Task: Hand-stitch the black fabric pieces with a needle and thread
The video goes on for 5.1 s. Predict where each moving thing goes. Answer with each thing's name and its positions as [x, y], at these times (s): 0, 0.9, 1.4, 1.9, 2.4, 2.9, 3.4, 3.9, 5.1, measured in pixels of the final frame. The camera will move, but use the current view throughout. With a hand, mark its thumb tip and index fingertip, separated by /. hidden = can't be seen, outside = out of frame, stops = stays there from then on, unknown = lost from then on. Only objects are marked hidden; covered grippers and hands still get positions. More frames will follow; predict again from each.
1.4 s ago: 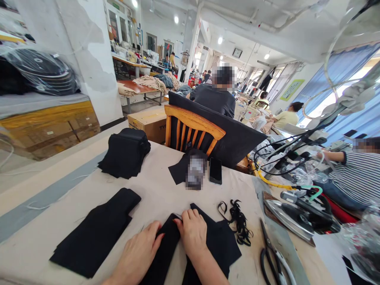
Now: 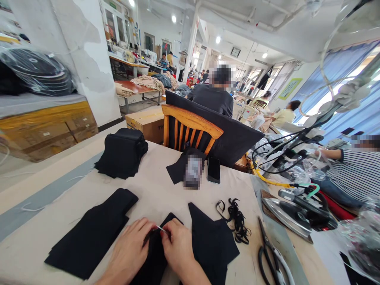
thin metal needle tool: [160, 229] [159, 230] [160, 230] [160, 231] [159, 234] [156, 237] [154, 244] stops
narrow black fabric piece: [154, 253] [153, 255] [153, 256] [152, 256] [152, 256] [152, 255] [151, 263] [151, 262] [153, 255]
left hand: [149, 234]/[158, 232] [150, 230]/[155, 230] [149, 228]/[150, 234] [147, 232]/[153, 233] [150, 226]/[152, 232] [150, 224]/[151, 230] [146, 242]/[154, 237] [148, 233]/[152, 234] [152, 227]/[155, 234]
right hand: [167, 234]/[161, 235] [161, 240]/[162, 236] [162, 239]/[161, 236] [161, 240]/[161, 236] [161, 242]/[158, 234] [160, 242]/[154, 232] [160, 242]/[153, 232] [162, 243]/[154, 234] [161, 244]/[156, 235]

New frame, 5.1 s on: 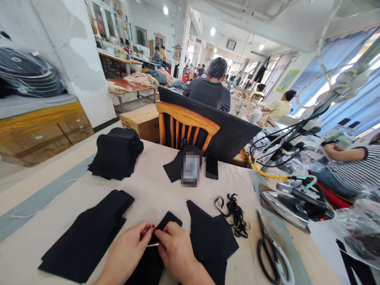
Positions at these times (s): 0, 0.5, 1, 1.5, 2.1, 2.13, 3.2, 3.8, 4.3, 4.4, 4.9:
thin metal needle tool: [153, 245] [153, 244] [152, 245] [152, 242] [154, 238] [155, 235] [181, 243] [161, 251] [164, 247] [166, 247] [165, 243]
left hand: [150, 227]/[153, 234] [152, 230]/[154, 231] [149, 226]/[151, 230] [146, 234]/[150, 224] [152, 243]/[157, 228] [153, 244]/[158, 228] [168, 261]/[171, 243] [160, 248]/[165, 247] [158, 247]/[167, 242] [159, 247]/[167, 243] [154, 248]/[167, 241]
right hand: [160, 243]/[154, 235] [160, 244]/[153, 234] [160, 243]/[153, 231] [157, 244]/[152, 229] [163, 239]/[153, 228] [164, 238]/[154, 226] [183, 252]/[177, 256] [168, 259]/[163, 249] [172, 253]/[168, 247] stops

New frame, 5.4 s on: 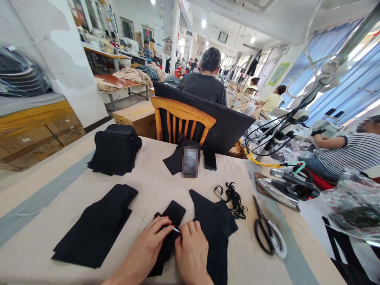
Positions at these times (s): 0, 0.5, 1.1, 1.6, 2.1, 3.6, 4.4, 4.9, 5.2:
thin metal needle tool: [176, 230] [177, 230] [177, 231] [177, 243] [183, 245] [172, 225] [130, 205] [210, 217] [212, 204]
narrow black fabric piece: [166, 239] [167, 238] [168, 240] [167, 242] [165, 243] [159, 243] [106, 233] [105, 218] [105, 218]
left hand: [162, 234]/[174, 228] [156, 239]/[176, 227] [157, 237]/[178, 226] [158, 238]/[180, 227] [156, 242]/[182, 237] [155, 219]/[155, 225] [122, 206]/[131, 192] [161, 209]/[167, 199] [203, 219]/[212, 219]
right hand: [185, 237]/[179, 234] [186, 235]/[180, 232] [186, 233]/[181, 232] [188, 235]/[182, 237] [193, 237]/[186, 238] [181, 230]/[177, 232] [130, 210]/[127, 212] [217, 219]/[209, 214] [217, 205]/[214, 207]

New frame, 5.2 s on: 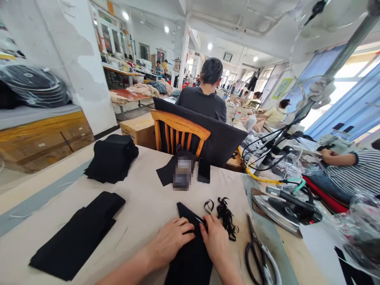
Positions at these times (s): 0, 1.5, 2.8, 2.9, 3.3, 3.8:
thin metal needle tool: [200, 221] hidden hidden hidden [156, 256] [163, 253]
black fabric piece with pointed corner: [190, 249] [169, 228] [150, 238] [150, 237] [144, 237] [146, 241]
left hand: [187, 237]/[197, 238] [160, 227]/[165, 216] [150, 230]/[148, 212] [150, 230]/[149, 215] [144, 236]/[146, 231] [149, 235]/[139, 240]
right hand: [205, 223]/[201, 224] [172, 223]/[169, 222] [160, 250]/[152, 247] [160, 250]/[152, 246] [155, 248]/[148, 244] [159, 248]/[155, 239]

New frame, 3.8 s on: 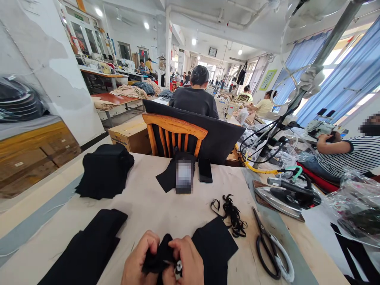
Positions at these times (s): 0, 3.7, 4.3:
thin metal needle tool: [179, 268] [195, 241] [180, 261]
black fabric piece with pointed corner: [159, 259] [163, 262] [164, 271]
right hand: [173, 262]/[167, 254] [175, 257]/[176, 266] [180, 266]/[177, 270]

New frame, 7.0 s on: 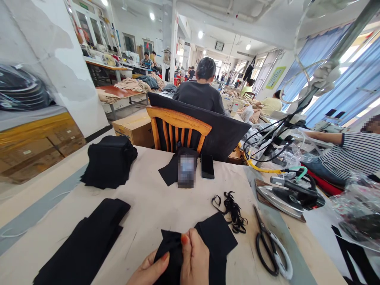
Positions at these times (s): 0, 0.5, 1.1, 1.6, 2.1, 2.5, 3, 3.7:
thin metal needle tool: hidden hidden [216, 231] [209, 227] [207, 230] [202, 236] [204, 236] [198, 229]
black fabric piece with pointed corner: [171, 257] [174, 260] [177, 252] [176, 259] [176, 252] [172, 265] stops
right hand: [185, 238]/[182, 255] [185, 237]/[187, 258] [197, 230]/[196, 243] [190, 229]/[190, 239] [184, 236]/[185, 242] [185, 235]/[185, 254] [184, 238]/[182, 243] [182, 234]/[181, 245]

